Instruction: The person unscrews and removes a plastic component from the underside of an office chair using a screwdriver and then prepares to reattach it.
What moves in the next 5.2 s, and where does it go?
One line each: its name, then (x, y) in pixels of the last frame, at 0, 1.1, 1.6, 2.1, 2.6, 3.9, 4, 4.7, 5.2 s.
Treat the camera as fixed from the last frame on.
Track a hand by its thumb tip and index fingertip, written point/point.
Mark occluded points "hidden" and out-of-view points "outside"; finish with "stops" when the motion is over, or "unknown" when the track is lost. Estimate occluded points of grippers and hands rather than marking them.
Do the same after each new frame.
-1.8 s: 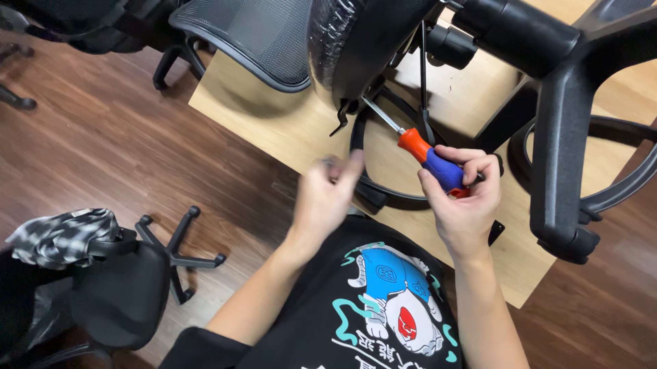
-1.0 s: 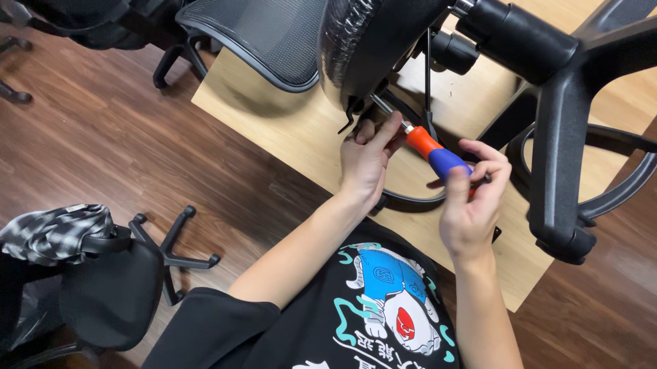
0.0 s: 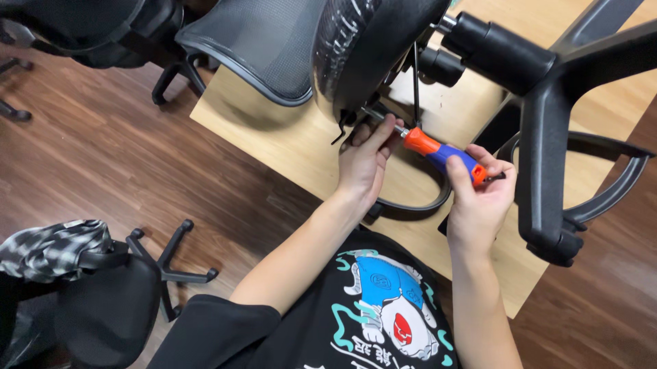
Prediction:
orange and blue screwdriver: (429, 148) (425, 151) (419, 154) (415, 155) (423, 173) (415, 74) (413, 70) (435, 93) (474, 122)
black metal bracket plate: (355, 113) (355, 113) (354, 113) (357, 110) (347, 107) (359, 102) (359, 100) (377, 116) (407, 143)
dark metal screw: (498, 177) (492, 177) (485, 177) hidden hidden (431, 79) (428, 77) hidden hidden
left hand: (389, 123)/(376, 127) (371, 113)/(372, 104) (363, 108)/(374, 99) (358, 107)/(370, 98) (346, 106)/(354, 96) (358, 105)/(363, 94) (359, 106)/(364, 94) (374, 131)/(386, 125) (403, 177)/(411, 174)
right hand: (455, 161)/(486, 167) (454, 166)/(481, 170) (423, 174)/(445, 185) (419, 169)/(446, 175) (423, 189)/(453, 197) (389, 69)/(423, 74) (387, 71)/(417, 74) (408, 95)/(436, 94) (451, 125)/(453, 118)

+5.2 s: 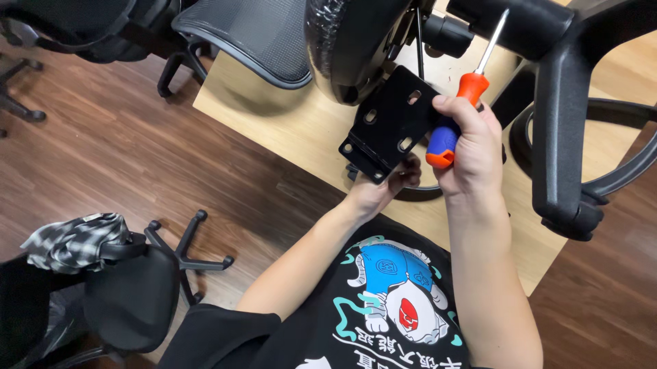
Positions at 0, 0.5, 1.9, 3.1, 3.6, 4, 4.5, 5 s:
orange and blue screwdriver: (467, 96) (479, 97) (415, 126) (413, 163) (407, 168) (396, 171) (471, 187) (502, 175)
black metal bracket plate: (391, 123) (405, 119) (351, 94) (349, 80) (358, 72) (350, 89) (372, 148) (436, 195)
left hand: (401, 160)/(410, 156) (362, 148)/(366, 150) (351, 99)/(327, 102) (350, 91)/(332, 94) (356, 88)/(336, 97) (358, 101)/(340, 106) (356, 172)/(343, 169) (343, 156)/(372, 146)
right hand: (442, 101)/(445, 93) (460, 96)/(455, 94) (405, 123)/(423, 130) (407, 168)/(417, 171) (400, 172)/(415, 172) (391, 172)/(407, 171) (440, 200)/(470, 189) (473, 186)/(483, 162)

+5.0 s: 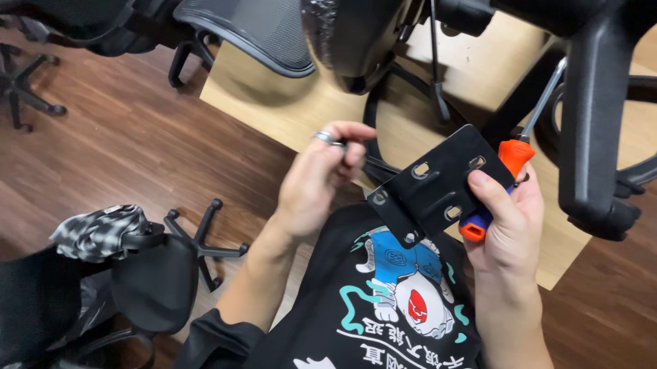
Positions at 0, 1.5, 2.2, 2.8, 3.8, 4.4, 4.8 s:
orange and blue screwdriver: (510, 162) (490, 178) (495, 187) (513, 191) (501, 167) (504, 121) (426, 225)
black metal bracket plate: (439, 186) (433, 204) (433, 209) (439, 219) (433, 183) (435, 157) (444, 152)
dark metal screw: hidden hidden hidden hidden hidden (552, 118) (473, 201)
left hand: (339, 148)/(369, 136) (404, 200)/(392, 193) (409, 209)/(396, 198) (376, 184)/(377, 195) (409, 179)/(375, 173) (415, 154)/(377, 156) (415, 154)/(381, 156)
right hand: (478, 175)/(489, 149) (455, 195)/(481, 181) (455, 203)/(495, 196) (475, 211)/(494, 175) (526, 173)/(519, 175) (522, 107)/(530, 111) (461, 205)/(458, 197)

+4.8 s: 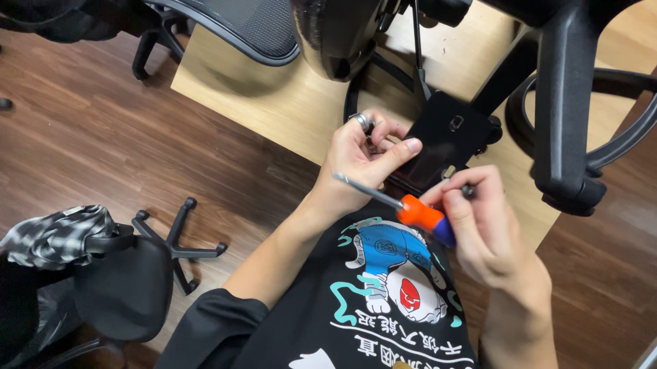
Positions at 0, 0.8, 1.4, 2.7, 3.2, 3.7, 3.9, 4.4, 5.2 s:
orange and blue screwdriver: (422, 215) (455, 245) (453, 251) (449, 267) (444, 274) (441, 274) (433, 267) (410, 207) (386, 161)
black metal bracket plate: (441, 141) (468, 173) (470, 182) (438, 205) (433, 216) (431, 214) (426, 202) (413, 148) (378, 104)
dark metal screw: (468, 191) (477, 216) (476, 216) (454, 230) (447, 234) (445, 235) (442, 228) (421, 177) (388, 123)
dark metal screw: hidden hidden hidden (408, 207) (400, 216) (394, 190) (390, 177) (383, 150) hidden
dark metal screw: hidden hidden hidden (419, 147) hidden hidden hidden (429, 130) (395, 84)
left hand: (412, 144)/(379, 145) (432, 176)/(396, 170) (438, 181)/(402, 174) (421, 157)/(429, 119) (452, 202)/(456, 183) (452, 199)/(446, 188) (462, 177)/(465, 138) (387, 169)/(379, 145) (364, 110)/(353, 97)
right hand: (457, 195)/(453, 187) (471, 233)/(481, 221) (462, 227)/(456, 192) (456, 238)/(449, 208) (448, 243)/(442, 215) (445, 243)/(440, 215) (440, 239)/(435, 212) (420, 184)/(416, 163) (398, 145)/(389, 134)

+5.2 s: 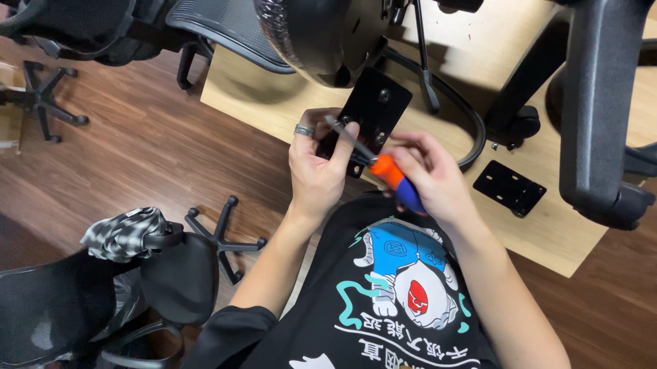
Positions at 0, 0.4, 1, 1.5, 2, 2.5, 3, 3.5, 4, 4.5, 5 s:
orange and blue screwdriver: (389, 171) (465, 147) (402, 95) (389, 79) (388, 73) (387, 60) (389, 62) stops
black metal bracket plate: (368, 118) (367, 102) (367, 66) (356, 58) (345, 58) (339, 56) (347, 54) (345, 51) stops
dark metal screw: (384, 95) (386, 79) hidden hidden hidden hidden hidden hidden hidden hidden hidden
left hand: (353, 126)/(342, 113) (355, 112)/(346, 98) (364, 95)/(357, 71) (361, 80)/(345, 79) (350, 76)/(330, 82) (342, 76)/(314, 83) (346, 75)/(289, 50) (346, 74)/(290, 42) (346, 75)/(289, 39) (346, 74)/(285, 39) (345, 72)/(288, 44)
right hand: (399, 155)/(391, 142) (426, 154)/(443, 149) (366, 96)/(386, 65) (358, 81)/(373, 69) (360, 78)/(371, 62) (360, 68)/(370, 51) (361, 69)/(373, 53) (360, 71)/(372, 57) (357, 74)/(371, 65) stops

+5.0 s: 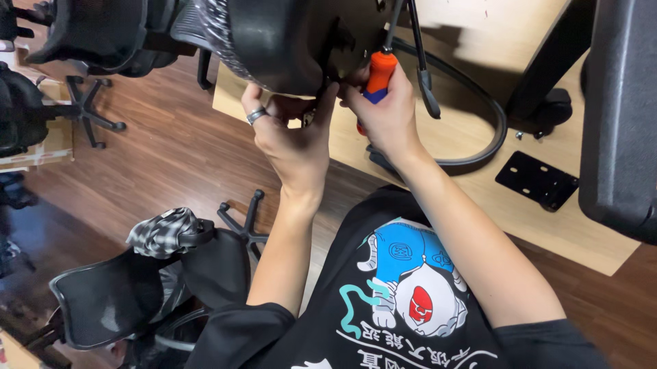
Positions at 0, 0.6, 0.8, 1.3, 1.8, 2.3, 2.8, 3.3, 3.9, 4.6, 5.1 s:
orange and blue screwdriver: (380, 73) (378, 71) (379, 71) (377, 73) (376, 74) (377, 75) (375, 78) (380, 82) (399, 40) stops
left hand: (331, 90)/(268, 72) (331, 89)/(257, 70) (332, 86)/(265, 65) (330, 83)/(269, 66) (329, 84)/(266, 69) (327, 84)/(265, 70) (327, 85)/(267, 71) (328, 84)/(268, 71) (328, 86)/(269, 74) (328, 87)/(269, 73) (326, 77)/(270, 66)
right hand: (349, 88)/(364, 77) (345, 88)/(361, 77) (344, 86)/(362, 77) (345, 84)/(360, 79) (340, 90)/(359, 80) (341, 89)/(358, 79) (339, 89)/(353, 74) (348, 98)/(364, 82) (360, 62)/(381, 43) (358, 55)/(381, 38) (354, 51)/(376, 31)

